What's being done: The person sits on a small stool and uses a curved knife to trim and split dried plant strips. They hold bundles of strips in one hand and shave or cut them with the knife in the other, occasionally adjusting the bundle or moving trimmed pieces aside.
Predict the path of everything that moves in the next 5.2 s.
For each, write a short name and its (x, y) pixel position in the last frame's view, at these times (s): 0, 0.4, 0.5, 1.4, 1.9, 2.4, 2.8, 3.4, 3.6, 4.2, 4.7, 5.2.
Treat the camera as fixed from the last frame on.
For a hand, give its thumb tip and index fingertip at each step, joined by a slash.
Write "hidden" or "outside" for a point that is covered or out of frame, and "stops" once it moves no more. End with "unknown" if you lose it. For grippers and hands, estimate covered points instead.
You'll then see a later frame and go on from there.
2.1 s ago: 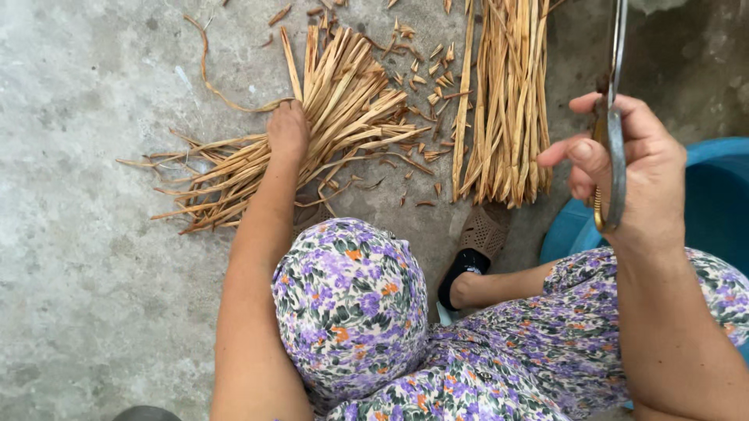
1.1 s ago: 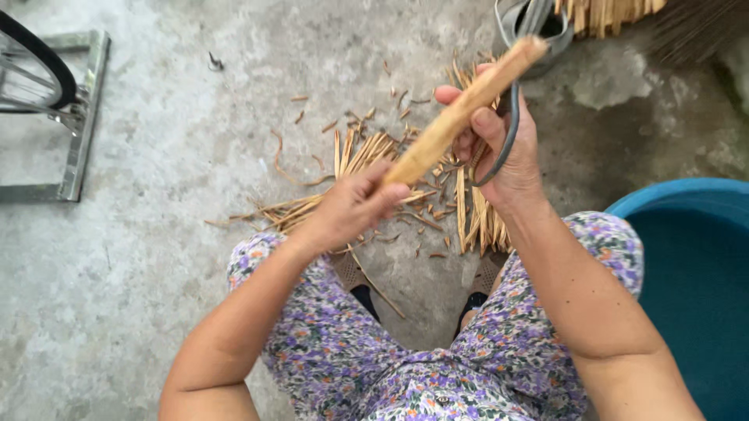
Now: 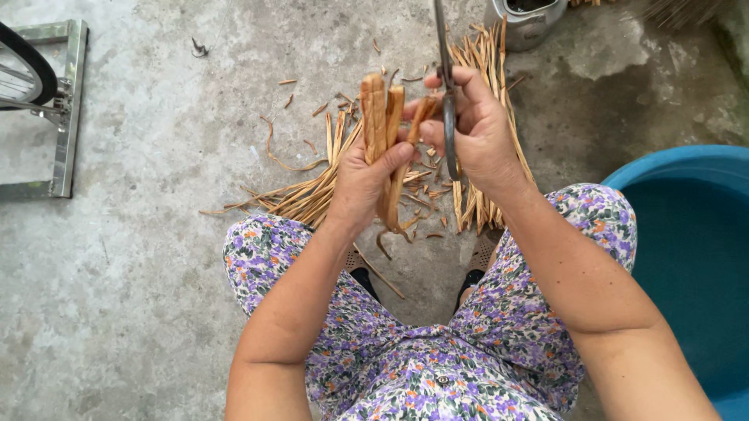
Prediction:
large metal scissors: (448, 88) (417, 112) (412, 115) (389, 141) (390, 145) (433, 119) (457, 95) (456, 96) (443, 109) (397, 142) (410, 132) (432, 104)
small bunch of dried plant strips: (384, 158) (353, 156) (348, 157) (353, 164) (357, 165) (363, 160) (391, 163) (379, 164) (370, 163) (358, 161) (359, 160) (393, 150)
left hand: (406, 150)/(404, 128) (362, 131)/(361, 120) (353, 128)/(355, 116) (362, 139)/(361, 134) (364, 139)/(362, 133) (371, 136)/(380, 125) (400, 155)/(413, 124) (401, 158)/(397, 143) (386, 148)/(390, 138) (366, 135)/(373, 126) (366, 135)/(375, 125) (415, 154)/(395, 118)
right hand: (422, 124)/(434, 81) (403, 152)/(409, 98) (399, 163)/(404, 107) (374, 191)/(390, 128) (371, 190)/(387, 132) (398, 152)/(411, 119) (416, 128)/(435, 92) (414, 136)/(433, 98) (405, 148)/(418, 102) (377, 182)/(392, 136) (388, 159)/(398, 137) (396, 139)/(414, 104)

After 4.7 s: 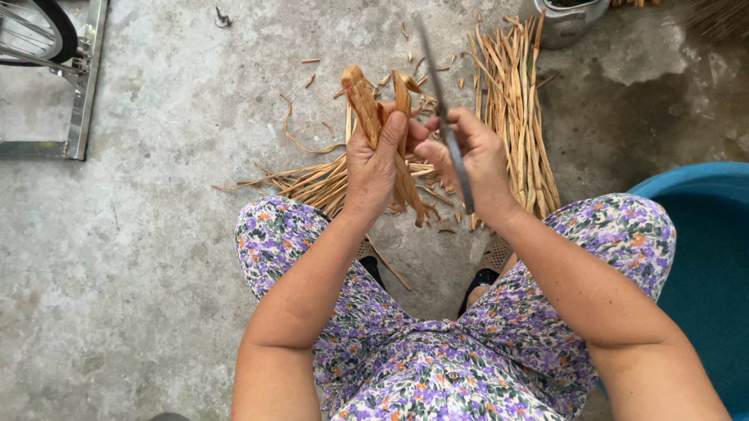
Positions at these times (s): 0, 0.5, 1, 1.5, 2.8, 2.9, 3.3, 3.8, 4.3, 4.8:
large metal scissors: (444, 120) (473, 92) (503, 75) (489, 90) (430, 133) (430, 134) (453, 102) (458, 101) (460, 104) (488, 87)
small bunch of dried plant strips: (386, 146) (425, 138) (412, 154) (406, 160) (391, 151) (390, 151) (394, 153) (410, 159) (422, 159) (411, 172)
left hand: (397, 120)/(407, 110) (446, 144)/(429, 104) (413, 121)/(419, 117) (431, 139)/(425, 127) (394, 116)/(397, 113) (394, 115)/(399, 112) (395, 117)/(406, 110) (427, 143)/(431, 105) (450, 155)/(438, 105) (430, 151)/(429, 136)
right hand: (417, 147)/(429, 125) (430, 127)/(454, 90) (453, 119)/(470, 84) (439, 128)/(463, 88) (403, 170)/(421, 125) (405, 169)/(419, 128) (422, 142)/(437, 110) (426, 133)/(444, 95) (426, 135)/(448, 97) (445, 128)/(464, 92)

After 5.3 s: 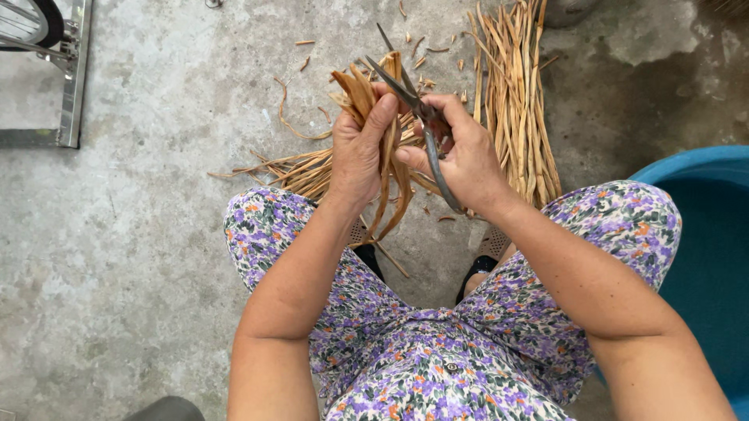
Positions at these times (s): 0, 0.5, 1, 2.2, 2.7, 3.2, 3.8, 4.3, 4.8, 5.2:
large metal scissors: (421, 110) (421, 113) (415, 128) (392, 250) (454, 131) (463, 115) (466, 114) (459, 130) (424, 145) (420, 148)
small bunch of dried plant strips: (384, 138) (385, 137) (417, 168) (340, 157) (342, 98) (367, 118) (368, 125) (356, 128) (347, 134) (343, 134)
left hand: (386, 102)/(390, 94) (387, 100)/(390, 92) (439, 160)/(432, 145) (308, 73)/(326, 58) (346, 103)/(364, 92) (370, 130)/(380, 127) (373, 137)/(382, 133) (359, 132)/(378, 116) (343, 126)/(370, 98) (342, 120)/(368, 99)
right hand: (397, 155)/(420, 104) (398, 146)/(410, 114) (407, 127)/(396, 146) (414, 263)/(395, 239) (444, 179)/(450, 128) (454, 159)/(457, 110) (455, 159)/(458, 109) (446, 168)/(447, 133) (423, 186)/(431, 138) (419, 187)/(425, 140)

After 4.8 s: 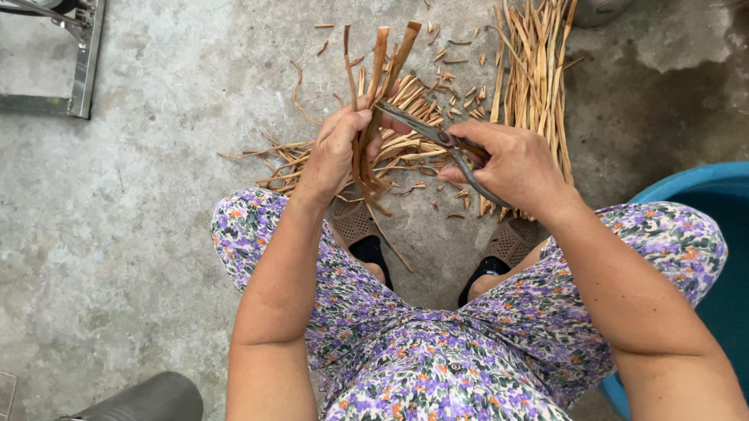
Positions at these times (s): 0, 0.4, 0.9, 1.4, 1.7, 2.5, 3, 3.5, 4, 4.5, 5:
large metal scissors: (445, 139) (440, 142) (452, 122) (403, 142) (388, 220) (556, 121) (552, 140) (576, 139) (576, 116) (514, 74) (531, 45)
small bunch of dried plant strips: (367, 123) (363, 123) (361, 114) (370, 112) (349, 145) (539, 162) hidden hidden hidden hidden hidden
small bunch of dried plant strips: hidden hidden hidden hidden hidden hidden hidden hidden (363, 143) (331, 85) (449, 160)
left hand: (364, 114)/(393, 87) (364, 108)/(391, 88) (361, 94)/(385, 79) (358, 75)/(364, 39) (302, 63)/(323, 81) (232, 92)/(241, 89) (332, 150)/(331, 143) (371, 148)/(369, 145) (378, 138)/(371, 131) (353, 66)/(353, 76) (460, 156)/(458, 130)
right hand: (440, 181)/(452, 133) (436, 183)/(446, 134) (430, 163)/(440, 125) (385, 193)/(398, 149) (367, 224)/(381, 194) (531, 120)/(553, 109) (534, 139)/(554, 136) (553, 136)/(576, 141) (551, 115)/(573, 118) (491, 76)/(497, 75) (464, 105)/(482, 62)

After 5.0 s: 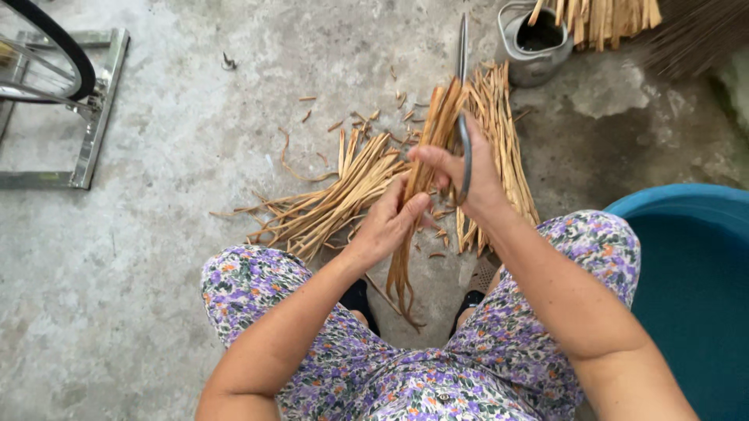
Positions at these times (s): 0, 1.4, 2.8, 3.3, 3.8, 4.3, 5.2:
large metal scissors: (462, 103) (460, 115) (448, 146) (447, 128) (448, 130) (448, 134) (414, 168)
small bunch of dried plant strips: (413, 196) (393, 179) (387, 176) (403, 181) (390, 176) (395, 183) (378, 175)
left hand: (421, 192)/(420, 172) (415, 176)/(417, 169) (404, 165)/(412, 156) (413, 180)/(424, 181) (412, 182)/(407, 172) (415, 183)/(418, 174) (390, 159)/(394, 159)
right hand: (417, 151)/(429, 117) (426, 151)/(439, 114) (411, 170)/(428, 141) (414, 160)/(429, 129) (412, 164)/(429, 134) (414, 165)/(432, 133) (394, 197)/(408, 164)

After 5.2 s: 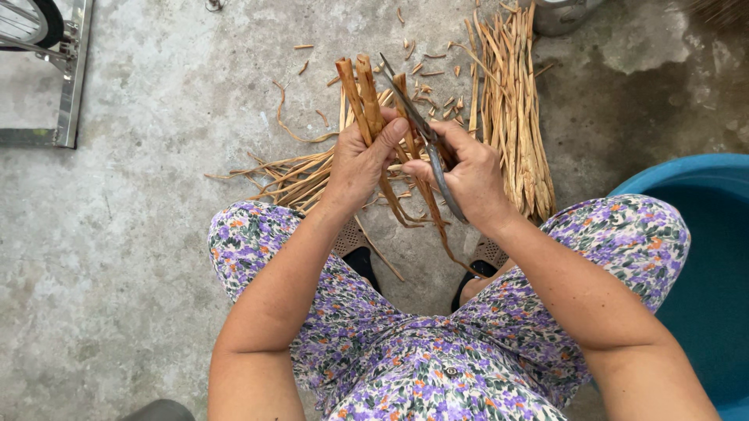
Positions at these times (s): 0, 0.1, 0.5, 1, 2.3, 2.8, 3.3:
large metal scissors: (428, 136) (428, 136) (458, 105) (474, 89) (480, 94) (480, 97) (465, 100)
small bunch of dried plant strips: (386, 143) (386, 143) (387, 145) (408, 157) (402, 165) (401, 166) (383, 157)
left hand: (401, 123)/(405, 124) (400, 124)/(406, 125) (399, 120)/(413, 124) (407, 142)/(428, 125) (428, 150)/(430, 143) (422, 148)/(430, 141) (408, 138)/(406, 127)
right hand: (405, 169)/(422, 130) (404, 169)/(419, 131) (421, 140)/(439, 107) (432, 121)/(451, 86) (431, 133)/(456, 93) (435, 136)/(457, 89) (422, 149)/(442, 97)

